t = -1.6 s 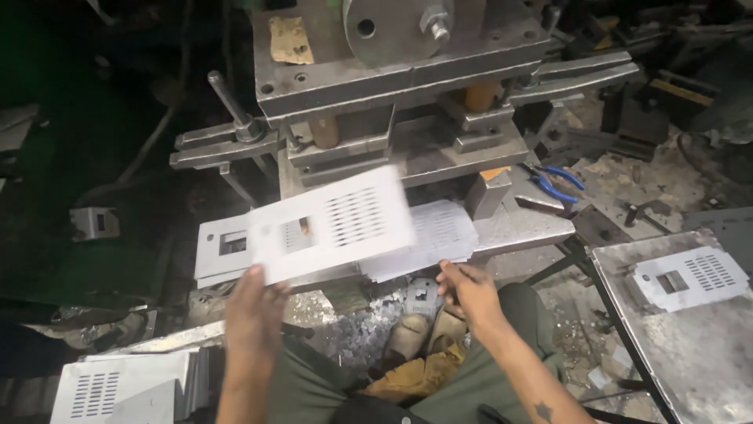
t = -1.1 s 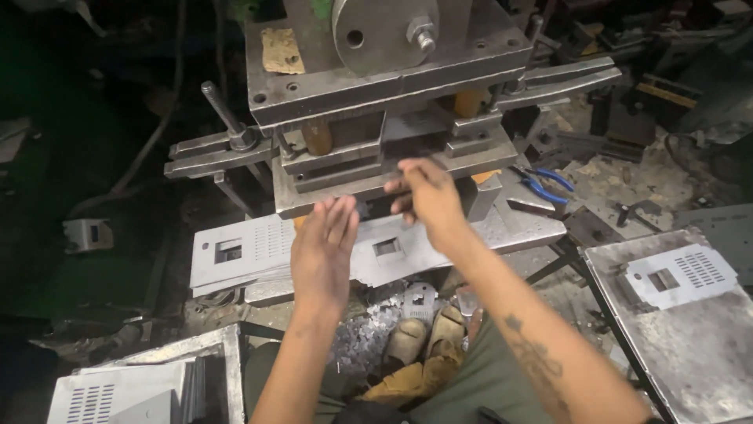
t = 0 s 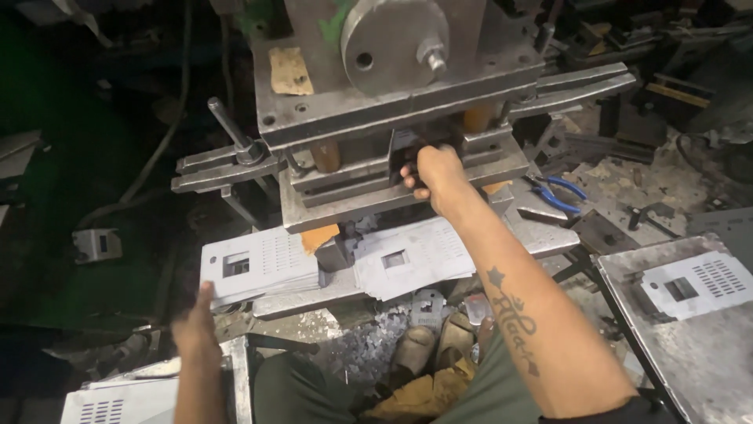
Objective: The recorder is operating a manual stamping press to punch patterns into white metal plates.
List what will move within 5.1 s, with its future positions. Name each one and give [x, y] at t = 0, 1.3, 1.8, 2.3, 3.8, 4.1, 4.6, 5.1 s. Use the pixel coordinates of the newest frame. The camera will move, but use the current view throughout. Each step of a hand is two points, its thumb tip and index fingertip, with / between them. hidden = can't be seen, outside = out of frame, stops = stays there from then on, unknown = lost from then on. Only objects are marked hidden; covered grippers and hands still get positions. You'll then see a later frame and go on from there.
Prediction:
white slotted metal plate: [418, 144] [426, 260] [426, 260] [426, 260] [426, 260] [426, 260] hidden hidden
white slotted metal plate: [260, 260] [254, 288] [375, 234] [436, 145] [425, 143] [423, 143] [433, 232] [425, 255]
white slotted metal plate: hidden hidden [254, 283] [254, 283] [258, 264] [258, 267] [230, 296] [396, 224]
left hand: [205, 286]/[197, 304] [222, 353]/[229, 349] [293, 281]/[304, 271] [341, 218]/[358, 211] [227, 321]/[235, 316] [229, 326]/[239, 323] [193, 370]/[208, 358] [316, 271]/[327, 264]
right hand: [424, 160]/[406, 158] [471, 278]/[461, 300] [434, 290]/[421, 278] [423, 177]/[414, 174] [428, 145]/[422, 150] [434, 155]/[421, 147] [466, 249]/[455, 244] [450, 274]/[439, 275]

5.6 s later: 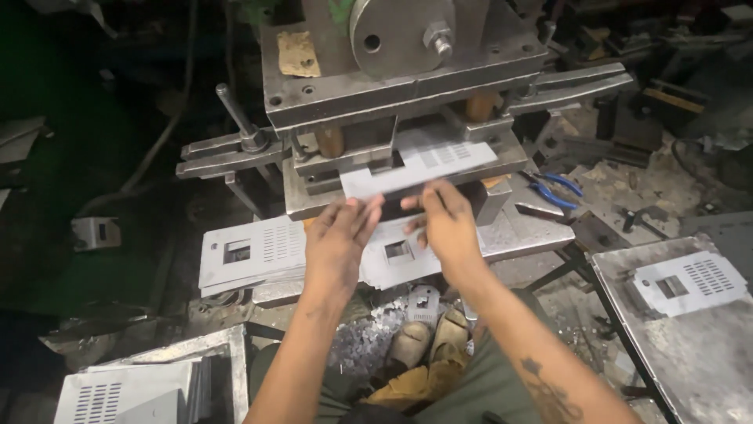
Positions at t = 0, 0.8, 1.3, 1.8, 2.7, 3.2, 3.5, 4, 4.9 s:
white slotted metal plate: [419, 166] [420, 130] [418, 133] [422, 133] [418, 245] stops
white slotted metal plate: [259, 249] [259, 249] [251, 249] [249, 264] [246, 272] [243, 261] [250, 267] [284, 244] [415, 134]
left hand: [350, 200]/[356, 200] [194, 277]/[195, 269] [207, 291]/[215, 300] [208, 321]/[219, 322] [198, 332]/[202, 326] [206, 325]/[220, 320] [203, 330]/[215, 330] [215, 303]/[231, 297] [301, 302]/[314, 293]
right hand: [427, 187]/[414, 190] [423, 149]/[414, 143] [419, 149]/[412, 143] [425, 144]/[415, 135] [451, 265]/[444, 281] [452, 283]/[443, 298] [451, 291]/[443, 306] [419, 287]/[408, 286] [425, 150]/[412, 139]

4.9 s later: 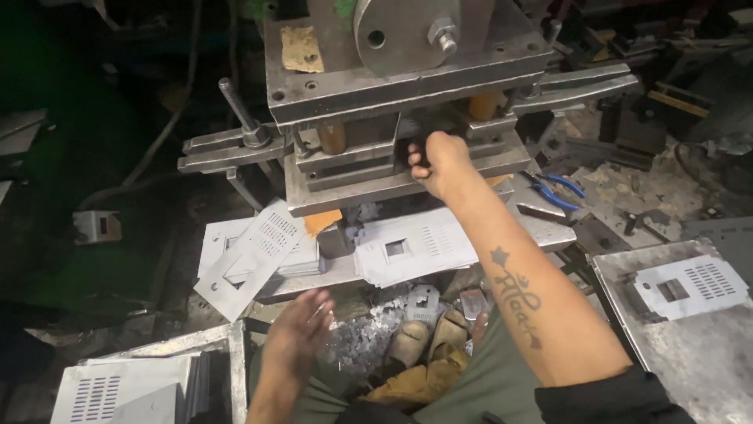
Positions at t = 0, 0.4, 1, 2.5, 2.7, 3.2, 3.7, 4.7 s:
white slotted metal plate: [421, 133] [425, 131] [425, 135] [425, 239] [425, 239] [425, 239] [425, 239] hidden
white slotted metal plate: [251, 258] [251, 258] [248, 240] [446, 129] [431, 119] [439, 123] [434, 126] [433, 239]
white slotted metal plate: hidden hidden hidden [262, 240] [262, 240] [262, 240] [262, 246] [301, 229]
left hand: [302, 298]/[315, 290] [209, 307]/[231, 304] [200, 279]/[207, 278] [353, 187]/[367, 186] [326, 226]/[336, 219] [209, 238]/[186, 257] [223, 285]/[220, 292] [237, 274]/[247, 268]
right hand: [431, 150]/[417, 139] [422, 147]/[415, 140] [426, 147]/[419, 138] [427, 155]/[417, 154] [420, 141]/[421, 135] [434, 150]/[420, 144] [428, 139]/[413, 139] [459, 260]/[453, 266]

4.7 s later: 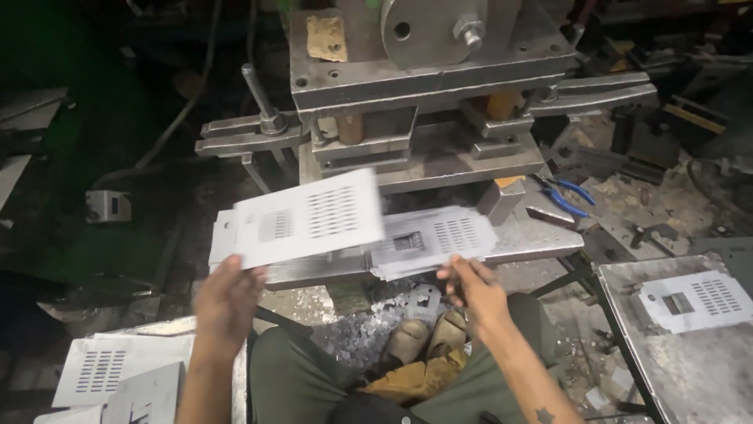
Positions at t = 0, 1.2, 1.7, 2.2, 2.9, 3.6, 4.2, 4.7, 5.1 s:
white slotted metal plate: [306, 219] [438, 125] [437, 127] [434, 130] [429, 236] stops
white slotted metal plate: hidden [265, 231] [265, 231] [259, 238] [241, 252] [445, 126] stops
white slotted metal plate: hidden hidden hidden hidden [266, 238] [266, 238] [266, 238] [257, 220] [258, 236]
left hand: [238, 261]/[248, 256] [297, 259]/[301, 248] [193, 238]/[180, 243] [227, 283]/[233, 287] [180, 303]/[188, 299] [371, 171]/[375, 173] [235, 296]/[251, 296] [202, 250]/[209, 245] [216, 289]/[218, 284]
right hand: [457, 261]/[451, 267] [440, 148]/[427, 136] [431, 147]/[418, 139] [433, 136]/[421, 127] [459, 259]/[452, 265] [432, 149]/[421, 150] [448, 144]/[432, 136] [449, 145]/[436, 137] [446, 139]/[433, 131]

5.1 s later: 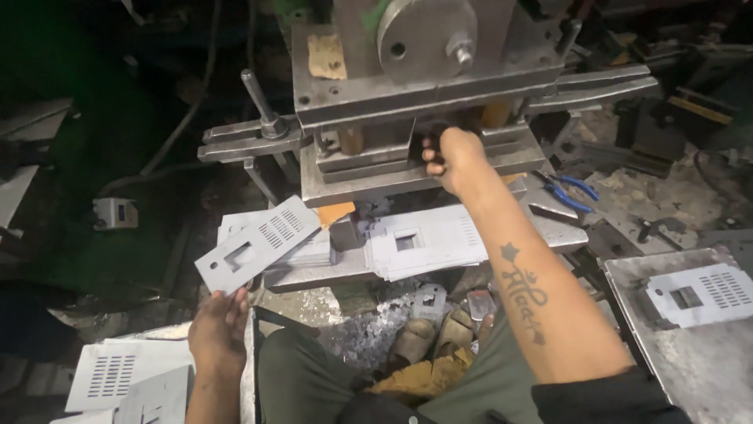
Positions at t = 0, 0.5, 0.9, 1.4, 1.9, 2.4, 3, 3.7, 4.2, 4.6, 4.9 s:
white slotted metal plate: [442, 128] [436, 236] [428, 240] [428, 240] [428, 240] [428, 240] [428, 240] hidden hidden hidden hidden
white slotted metal plate: [258, 245] [263, 243] [415, 169] [446, 128] [442, 126] [435, 132] [429, 146] [432, 241] stops
white slotted metal plate: hidden hidden [272, 239] [272, 239] [272, 239] [269, 238] [264, 259] [387, 213] [442, 128] stops
left hand: [217, 300]/[219, 294] [214, 308]/[217, 305] [358, 214]/[363, 212] [367, 193]/[364, 187] [277, 260]/[285, 255] [213, 255]/[198, 275] [212, 312]/[221, 311] [302, 247]/[313, 241] [341, 214]/[359, 199] [286, 262]/[289, 242] [233, 237]/[234, 221]
right hand: [443, 143]/[430, 135] [467, 258]/[460, 259] [442, 224]/[431, 222] [428, 153]/[416, 157] [449, 151]/[433, 136] [441, 149]/[427, 140] [444, 155]/[436, 158] [452, 259]/[444, 269] [428, 157]/[416, 159] [436, 146]/[429, 140] [441, 147]/[430, 142]

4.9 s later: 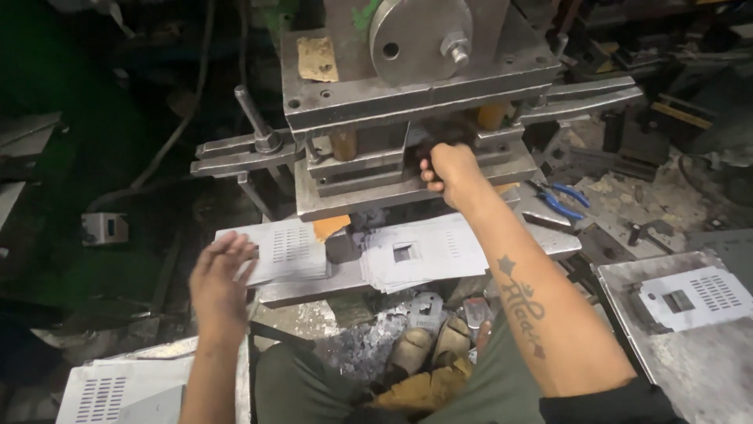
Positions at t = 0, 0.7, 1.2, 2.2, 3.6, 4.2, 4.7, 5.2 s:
white slotted metal plate: [435, 137] [435, 141] [433, 219] [428, 246] [428, 246] hidden hidden hidden
white slotted metal plate: [272, 249] [264, 260] [236, 285] [440, 133] [437, 135] [432, 254] stops
white slotted metal plate: hidden hidden [286, 251] [286, 251] [265, 263] [355, 234] [448, 137] [441, 135]
left hand: [230, 253]/[231, 236] [228, 297]/[232, 302] [182, 346]/[197, 339] [345, 234]/[352, 224] [219, 319]/[224, 316] [282, 274]/[290, 268] [352, 214]/[365, 212] [278, 260]/[289, 254]
right hand: [437, 159]/[425, 155] [440, 155]/[426, 150] [467, 250]/[461, 252] [426, 151]/[422, 154] [444, 148]/[433, 146] [440, 299]/[431, 311] [434, 176]/[420, 178] [442, 154]/[435, 149]

